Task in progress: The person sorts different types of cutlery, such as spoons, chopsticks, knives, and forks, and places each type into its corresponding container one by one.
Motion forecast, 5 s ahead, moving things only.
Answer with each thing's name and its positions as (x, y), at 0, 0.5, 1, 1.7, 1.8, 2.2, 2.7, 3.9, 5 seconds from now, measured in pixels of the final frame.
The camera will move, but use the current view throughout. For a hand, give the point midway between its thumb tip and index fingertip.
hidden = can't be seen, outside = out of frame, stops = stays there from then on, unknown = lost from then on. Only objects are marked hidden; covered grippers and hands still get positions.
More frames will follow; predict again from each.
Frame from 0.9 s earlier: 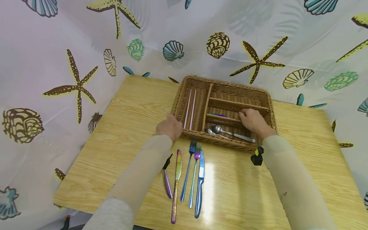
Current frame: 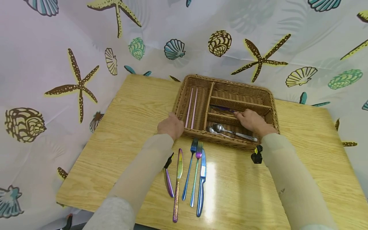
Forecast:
blue knife: (202, 180) (202, 180) (202, 180) (202, 180) (202, 180) (202, 180) (203, 180) (208, 180) (224, 157)
right hand: (235, 114) (237, 113) (240, 114) (218, 146) (216, 151) (207, 173) (204, 187) (211, 186) (224, 163)

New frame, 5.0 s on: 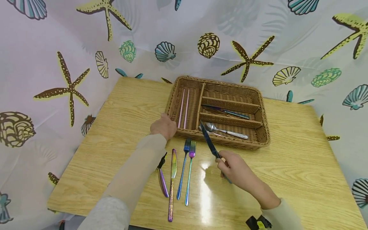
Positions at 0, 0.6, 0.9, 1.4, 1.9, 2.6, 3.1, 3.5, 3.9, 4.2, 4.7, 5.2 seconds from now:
blue knife: (216, 155) (224, 132) (229, 124) (233, 114) (233, 113) (231, 114) stops
right hand: (216, 160) (227, 140) (231, 129) (236, 117) (237, 114) (234, 114) (236, 116) (236, 113) (236, 110) (232, 110) (221, 118) (206, 136)

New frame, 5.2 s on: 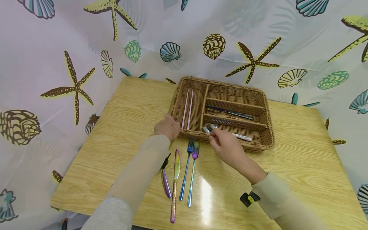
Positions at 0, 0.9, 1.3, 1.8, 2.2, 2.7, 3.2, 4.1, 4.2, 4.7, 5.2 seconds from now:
iridescent purple fork: (193, 174) (193, 174) (193, 175) (195, 174) (198, 174) (204, 174) (214, 157) (231, 123) (232, 120) (237, 104) (239, 100)
right hand: (210, 137) (196, 168) (194, 174) (198, 175) (202, 174) (205, 173) (213, 159) (231, 125) (233, 121) (236, 108) (237, 100)

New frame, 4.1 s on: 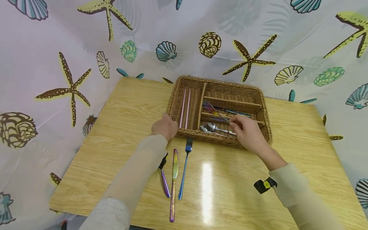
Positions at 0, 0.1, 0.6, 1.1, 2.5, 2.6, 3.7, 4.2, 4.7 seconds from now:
iridescent purple fork: (228, 121) (229, 118) (234, 102) (236, 98) (232, 96) (232, 96) hidden hidden hidden
right hand: (228, 123) (230, 120) (233, 107) (234, 99) (230, 102) (230, 102) (228, 103) (222, 108) (208, 123)

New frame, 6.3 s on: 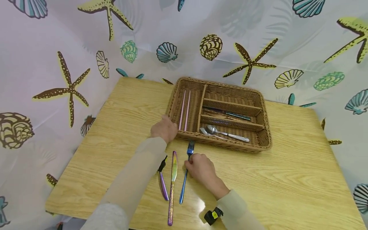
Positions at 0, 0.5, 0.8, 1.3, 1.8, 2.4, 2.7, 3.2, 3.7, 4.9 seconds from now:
blue fork: (186, 172) (189, 175) (194, 178) (204, 172) (217, 159) (234, 138) (239, 128) (245, 114) (244, 103) (237, 99)
right hand: (190, 164) (192, 167) (195, 169) (204, 163) (216, 150) (229, 132) (234, 123) (235, 111) (233, 103) (230, 100)

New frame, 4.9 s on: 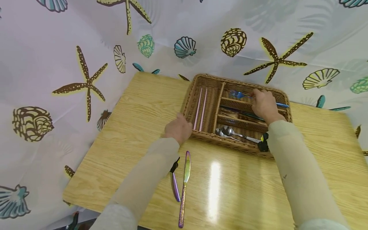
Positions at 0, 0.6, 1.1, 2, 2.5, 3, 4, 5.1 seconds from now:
iridescent gold knife with patterned handle: (185, 188) (185, 188) (185, 188) (185, 188) (185, 188) (185, 188) (185, 188) (196, 185)
right hand: (250, 100) (248, 104) (249, 105) (251, 108) (240, 120) (221, 142) (189, 182) (200, 180)

